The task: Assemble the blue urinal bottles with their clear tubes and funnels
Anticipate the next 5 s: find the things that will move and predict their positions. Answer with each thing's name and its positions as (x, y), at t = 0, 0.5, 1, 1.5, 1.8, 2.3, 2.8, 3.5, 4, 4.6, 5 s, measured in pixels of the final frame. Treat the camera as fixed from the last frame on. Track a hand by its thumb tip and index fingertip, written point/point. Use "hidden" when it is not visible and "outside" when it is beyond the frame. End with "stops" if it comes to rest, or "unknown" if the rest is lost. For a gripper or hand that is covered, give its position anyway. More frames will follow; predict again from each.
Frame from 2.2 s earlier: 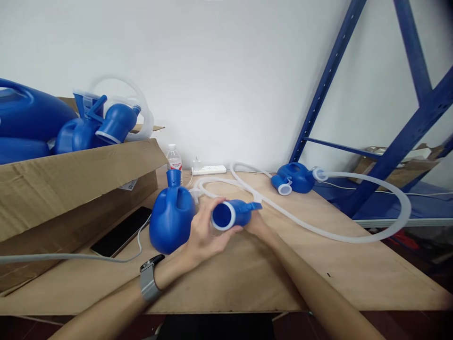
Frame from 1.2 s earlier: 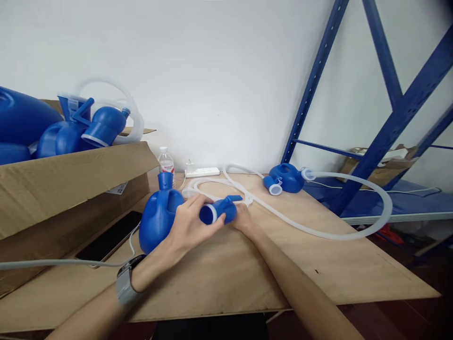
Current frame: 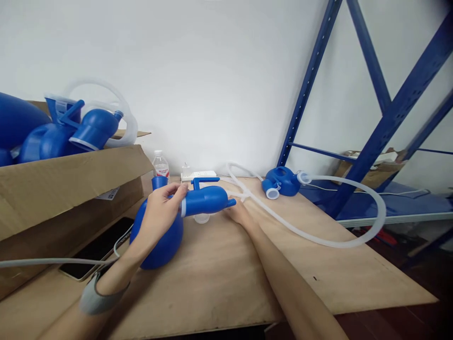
small blue funnel with handle: (207, 199) (206, 200) (235, 196) (233, 197) (228, 203) (225, 214) (229, 216) (222, 224) (219, 220) stops
translucent round lid with strap: (202, 218) (202, 218) (198, 211) (194, 206) (192, 202) (206, 209) (215, 214) (205, 230) stops
left hand: (186, 184)/(187, 197) (191, 189)/(194, 196) (210, 225)/(204, 210) (208, 227)/(209, 221) (198, 192)/(190, 195) (219, 209)/(207, 207) (213, 207)/(218, 194) (214, 208)/(209, 217) (210, 208)/(205, 218) (212, 210)/(207, 221) (217, 209)/(209, 220)
right hand: (221, 207)/(220, 207) (218, 218)/(212, 203) (248, 192)/(245, 190) (246, 194)/(242, 191) (241, 200)/(237, 195) (233, 207)/(225, 200) (234, 205)/(220, 203) (227, 217)/(219, 211) (210, 218)/(213, 207) (214, 214)/(218, 216) (217, 211)/(220, 214)

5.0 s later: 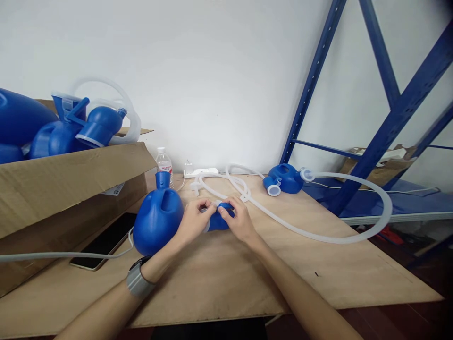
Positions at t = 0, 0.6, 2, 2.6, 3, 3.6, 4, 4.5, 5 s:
small blue funnel with handle: (220, 217) (221, 218) (221, 218) (222, 229) (222, 228) (224, 232) (223, 230) (234, 198) (234, 185)
translucent round lid with strap: (207, 225) (208, 224) (208, 225) (213, 236) (211, 236) (214, 241) (213, 239) (225, 185) (234, 175)
left hand: (218, 204)/(211, 214) (220, 202)/(215, 214) (219, 200)/(216, 209) (224, 216)/(213, 224) (220, 215)/(217, 224) (219, 220)/(219, 224) (219, 219)/(217, 225) (207, 194)/(208, 192) (221, 228)/(219, 214)
right hand: (219, 206)/(221, 209) (220, 207)/(221, 208) (219, 208)/(224, 212) (226, 195)/(227, 213) (218, 212)/(225, 215) (221, 219)/(223, 215) (221, 219)/(222, 216) (239, 188)/(240, 188) (237, 187)/(241, 187)

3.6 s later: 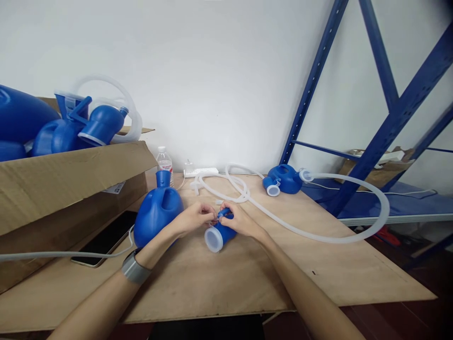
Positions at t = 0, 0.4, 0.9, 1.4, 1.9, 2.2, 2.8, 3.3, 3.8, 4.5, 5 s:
small blue funnel with handle: (223, 230) (222, 229) (233, 197) (233, 184) (221, 185) stops
translucent round lid with strap: (213, 239) (212, 237) (224, 184) (234, 175) (203, 183) hidden hidden hidden hidden hidden hidden
large blue urinal bottle: (158, 215) (158, 215) (158, 215) (158, 215) (158, 215) (162, 220) (169, 227) (178, 223) stops
clear tube with connector cap: (216, 175) (216, 175) (216, 175) (216, 175) (216, 175) (216, 175) (216, 175) (216, 175) (218, 186) (229, 176) (230, 175)
left hand: (218, 219)/(219, 223) (219, 218)/(217, 224) (207, 193)/(208, 191) (220, 227)/(219, 213) (218, 226)/(220, 211) (183, 192)/(164, 184) (195, 201)/(189, 194) (202, 205)/(205, 194) (193, 178)/(186, 177) (197, 171)/(196, 170) (206, 164)/(208, 162)
right hand: (220, 218)/(222, 214) (220, 218)/(221, 215) (239, 187)/(240, 188) (237, 187)/(241, 187) (218, 199)/(218, 187) (230, 210)/(221, 203) (229, 209)/(227, 204) (223, 212)/(222, 209) (224, 206)/(221, 196) (223, 213)/(218, 200) (222, 205)/(219, 199)

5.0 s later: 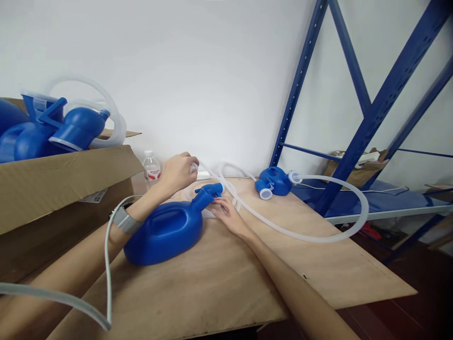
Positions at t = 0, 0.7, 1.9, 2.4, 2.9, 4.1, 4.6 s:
clear tube with connector cap: (219, 179) (223, 217) (245, 204) (246, 203) (248, 204) (245, 203) (241, 205)
left hand: (194, 169)/(197, 166) (212, 175)/(220, 172) (195, 187)/(202, 186) (195, 187)/(202, 181) (209, 199)/(211, 200) (208, 186)/(209, 190) (199, 212)/(209, 192)
right hand: (212, 210)/(209, 204) (210, 180)/(210, 169) (214, 183)/(213, 178) (209, 185)/(211, 179) (216, 182)/(217, 178) (207, 196)/(201, 192) (202, 206)/(197, 191)

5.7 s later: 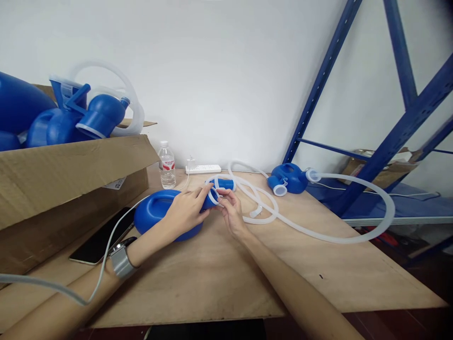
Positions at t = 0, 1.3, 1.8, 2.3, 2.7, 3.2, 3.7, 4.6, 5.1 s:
large blue urinal bottle: (168, 213) (176, 211) (178, 211) (181, 212) (183, 211) (184, 211) (185, 211) (188, 214) (188, 213)
clear tube with connector cap: (259, 201) (261, 199) (261, 200) (261, 200) (263, 200) (269, 202) (270, 206) (273, 216) (273, 216)
left hand: (207, 205)/(212, 184) (218, 210)/(219, 186) (218, 209)/(219, 192) (219, 211)/(220, 193) (222, 215)/(223, 195) (222, 217)/(221, 193) (216, 224)/(222, 185) (190, 204)/(188, 187) (189, 200)/(188, 187)
right hand: (218, 196)/(218, 192) (218, 197)/(205, 193) (219, 198)/(207, 193) (223, 194)/(208, 193) (228, 188)/(219, 191) (239, 190)/(239, 186) unknown

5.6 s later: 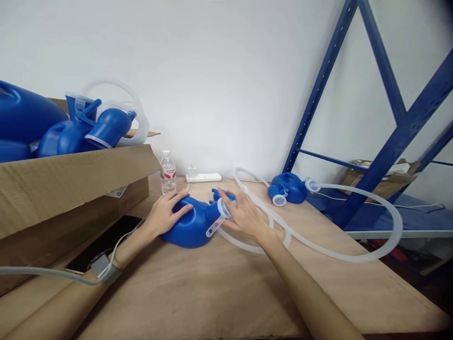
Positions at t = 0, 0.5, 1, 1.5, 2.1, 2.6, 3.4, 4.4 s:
small blue funnel with handle: (221, 195) (221, 195) (221, 195) hidden hidden hidden hidden (231, 201)
large blue urinal bottle: (188, 222) (187, 221) (186, 222) (180, 226) (178, 226) (178, 227) (177, 227) (180, 204)
clear tube with connector cap: (275, 230) (274, 229) (279, 232) (280, 231) (280, 232) (281, 233) (280, 233) (257, 264)
left hand: (190, 205)/(189, 196) (192, 203)/(189, 196) (191, 201)/(188, 198) (206, 206)/(193, 206) (204, 205)/(190, 208) (204, 204)/(190, 208) (202, 206)/(190, 210) (195, 181)/(189, 185)
right hand: (216, 220)/(216, 190) (204, 224)/(216, 195) (204, 203)/(219, 200) (212, 196)/(215, 200) (208, 201)/(214, 200) (206, 203)/(213, 199) (207, 202)/(213, 198) (242, 219)/(245, 202)

